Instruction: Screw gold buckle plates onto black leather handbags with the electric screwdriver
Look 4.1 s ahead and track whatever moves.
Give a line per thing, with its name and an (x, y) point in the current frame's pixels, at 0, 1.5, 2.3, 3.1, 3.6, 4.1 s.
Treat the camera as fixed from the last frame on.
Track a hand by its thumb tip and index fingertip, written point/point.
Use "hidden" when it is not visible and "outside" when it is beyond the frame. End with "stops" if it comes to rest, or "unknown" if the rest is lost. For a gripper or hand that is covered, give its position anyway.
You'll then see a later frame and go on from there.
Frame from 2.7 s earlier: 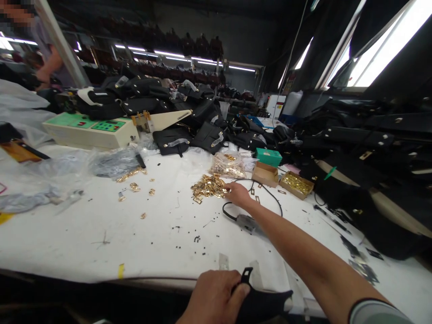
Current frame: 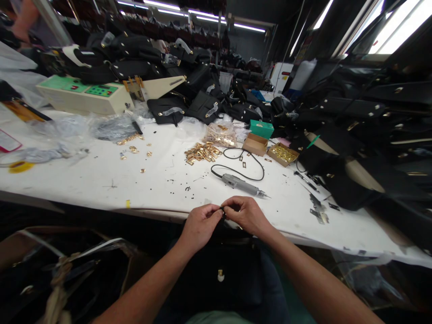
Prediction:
gold buckle plate: (223, 211) (226, 223) (224, 210) stops
left hand: (223, 210)/(226, 213) (225, 239)/(223, 246) (220, 218)/(223, 215) stops
right hand: (226, 210)/(220, 211) (228, 223)/(225, 224) (225, 205)/(223, 207) (225, 212)/(223, 207) stops

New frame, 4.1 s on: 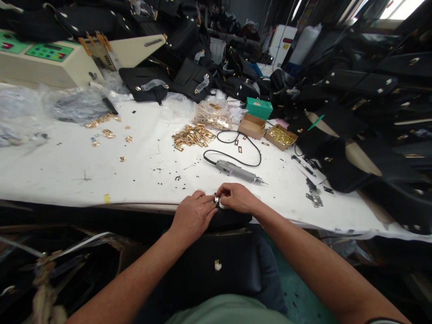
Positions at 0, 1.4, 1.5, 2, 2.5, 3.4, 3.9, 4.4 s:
black leather handbag: (217, 257) (227, 222) (228, 226) (218, 254) (219, 257) (220, 256) (219, 254) (220, 249)
gold backing plate: hidden (241, 146) (239, 149) (229, 167) (217, 198) stops
right hand: (221, 201)/(218, 199) (237, 153)/(237, 148) (237, 152)/(238, 150) (230, 161)/(230, 168) (218, 190)/(220, 197) (217, 191)/(218, 196) (221, 195)/(218, 196) (220, 194)/(216, 195)

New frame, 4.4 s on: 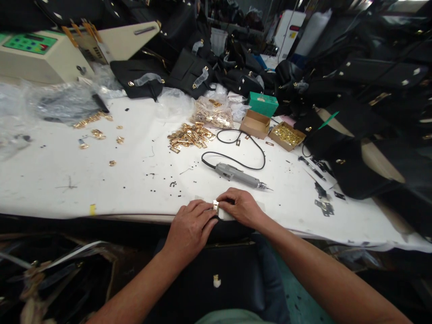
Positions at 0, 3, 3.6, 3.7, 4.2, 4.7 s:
black leather handbag: (219, 270) hidden (219, 282) stops
grey electric screwdriver: (238, 176) (324, 141) (258, 182) (255, 182) (246, 182) (248, 181)
right hand: (219, 203)/(216, 204) (316, 131)/(312, 141) (251, 170)/(246, 176) (247, 170)/(243, 177) (236, 171)/(235, 179) (238, 172)/(235, 179)

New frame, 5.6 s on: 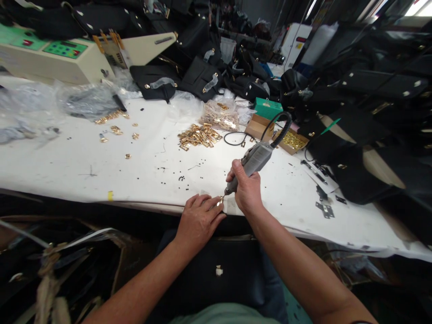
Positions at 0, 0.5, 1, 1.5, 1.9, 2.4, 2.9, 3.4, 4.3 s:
grey electric screwdriver: (248, 167) (241, 169) (235, 170) (247, 169) (246, 170) (255, 175) (248, 176) (250, 177) (242, 175)
left hand: (223, 214)/(225, 206) (222, 215)/(225, 206) (222, 214)/(225, 206) (222, 215)/(225, 208) (222, 214)/(225, 207) (223, 214)/(226, 206) (221, 214)/(225, 207) (222, 214)/(226, 207) (221, 213)/(221, 195)
right hand: (235, 161)/(233, 168) (221, 169)/(223, 176) (215, 173)/(221, 184) (225, 172)/(226, 177) (230, 168)/(230, 177) (237, 170)/(237, 183) (231, 174)/(231, 185) (232, 175)/(233, 185) (223, 176)/(225, 184)

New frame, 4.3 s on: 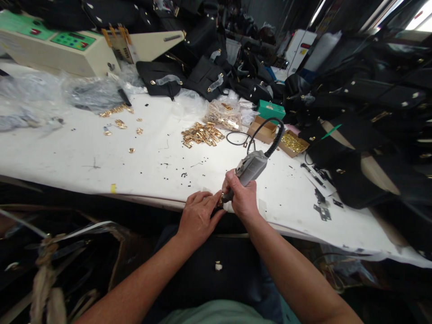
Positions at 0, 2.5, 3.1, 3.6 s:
black leather handbag: (219, 260) (310, 255) hidden hidden
grey electric screwdriver: (246, 174) (227, 171) stops
right hand: (227, 173)/(228, 181) (351, 318)/(340, 304) outside (245, 187)/(243, 193)

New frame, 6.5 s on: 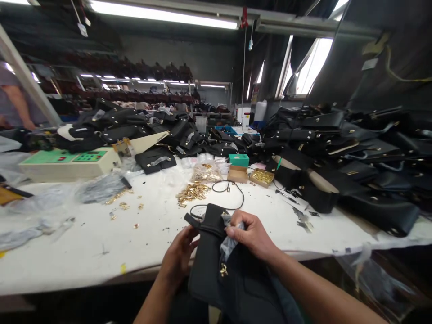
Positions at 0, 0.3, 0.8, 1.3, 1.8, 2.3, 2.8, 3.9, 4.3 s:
black leather handbag: (226, 270) (253, 304) (252, 322) (245, 314) (238, 312) (235, 309) (229, 295) (226, 257) (227, 259)
left hand: (193, 228)/(204, 223) (227, 250)/(214, 217) (245, 259)/(237, 269) (238, 255)/(234, 260) (238, 260)/(236, 267) (231, 262)/(233, 271) (223, 259)/(222, 270) (215, 241)/(215, 252) (215, 241)/(215, 252)
right hand: (227, 231)/(239, 234) (260, 236)/(261, 247) (243, 240)/(236, 245) (240, 253)/(233, 245) (241, 253)/(237, 252) (236, 263)/(232, 263) (269, 249)/(265, 250) (204, 199)/(200, 196) (205, 200)/(202, 196)

